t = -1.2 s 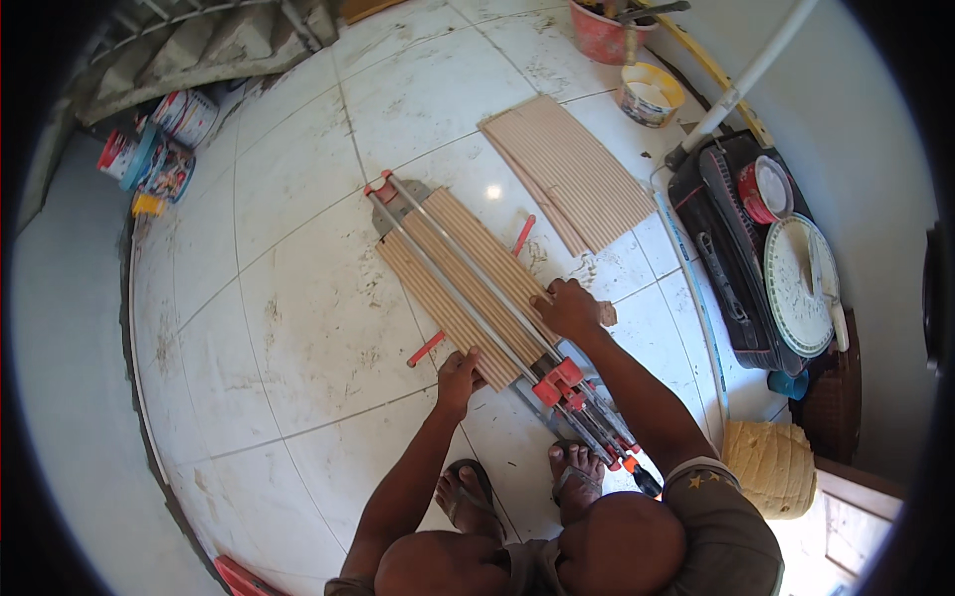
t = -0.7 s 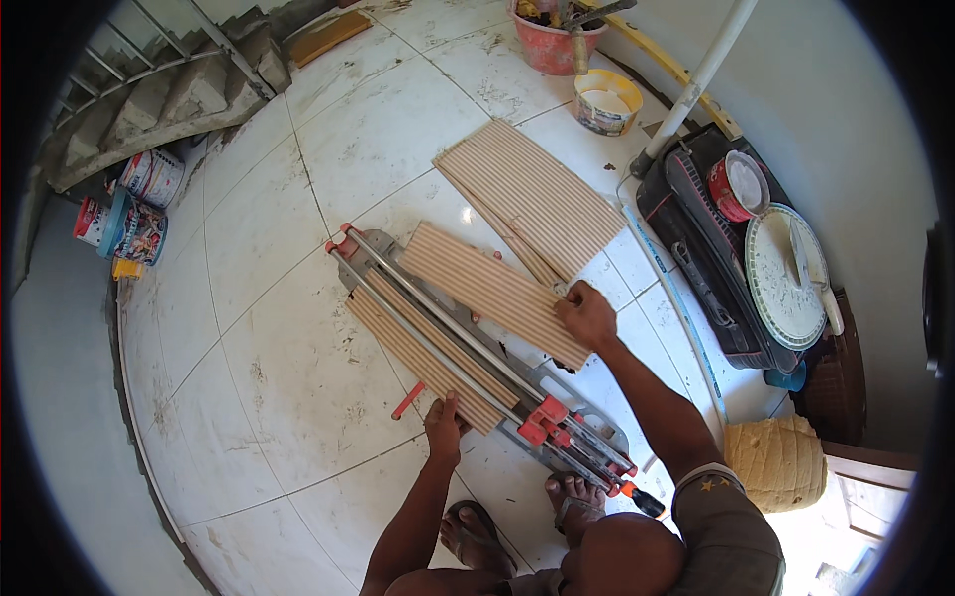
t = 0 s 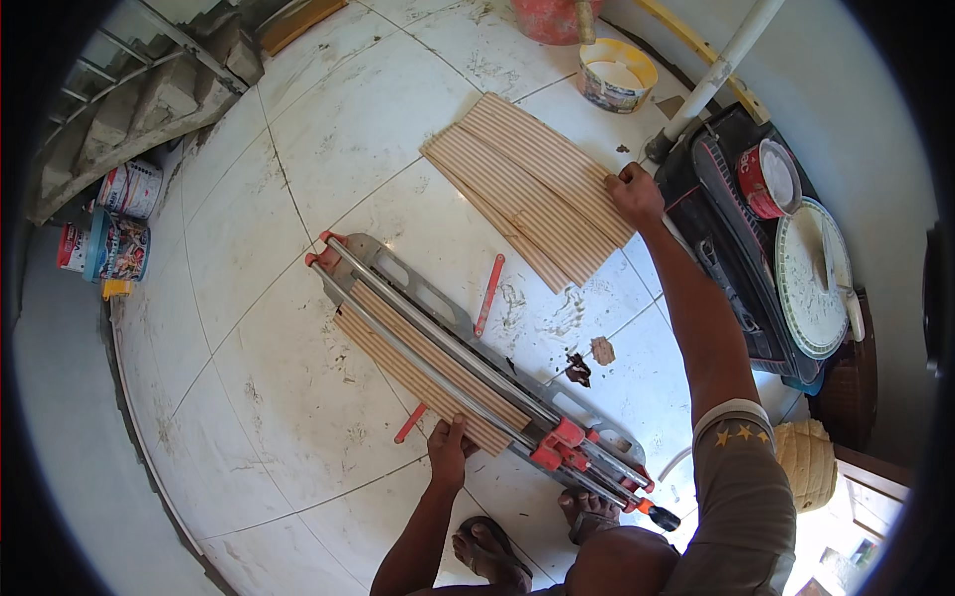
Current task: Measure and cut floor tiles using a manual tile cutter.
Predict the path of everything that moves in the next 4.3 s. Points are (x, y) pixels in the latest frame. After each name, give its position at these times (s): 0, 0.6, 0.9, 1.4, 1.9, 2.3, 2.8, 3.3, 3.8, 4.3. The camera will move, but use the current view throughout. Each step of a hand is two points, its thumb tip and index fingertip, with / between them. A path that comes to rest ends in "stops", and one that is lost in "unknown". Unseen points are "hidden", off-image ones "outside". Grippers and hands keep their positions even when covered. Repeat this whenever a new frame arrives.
right hand: (612, 179)/(624, 184) (598, 261)/(621, 253) (581, 266)/(601, 255) (556, 271)/(597, 236) (526, 271)/(560, 224) (525, 270)/(560, 225) (573, 219)/(600, 177) (579, 226)/(581, 171) (570, 224)/(581, 173) (560, 231)/(587, 178)

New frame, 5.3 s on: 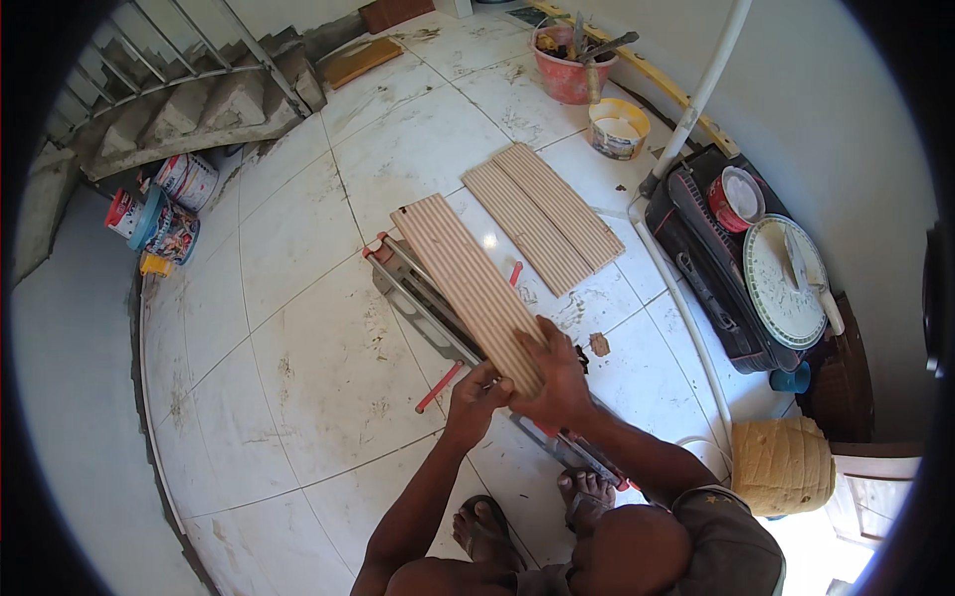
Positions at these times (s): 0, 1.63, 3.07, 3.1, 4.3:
beige ribbed tile strip: (470, 288) (531, 228) stops
dark brown patterned tile: (843, 380) (843, 380) (872, 359) (877, 350) (411, 398)
left hand: (502, 382)/(501, 362) (435, 462)/(432, 449) (385, 406)/(382, 385) (388, 404)/(386, 382) (449, 437)/(409, 393)
right hand: (505, 398)/(520, 331) (689, 313)/(702, 290) (893, 395)/(898, 385) (899, 390)/(903, 379) (443, 375)/(446, 381)

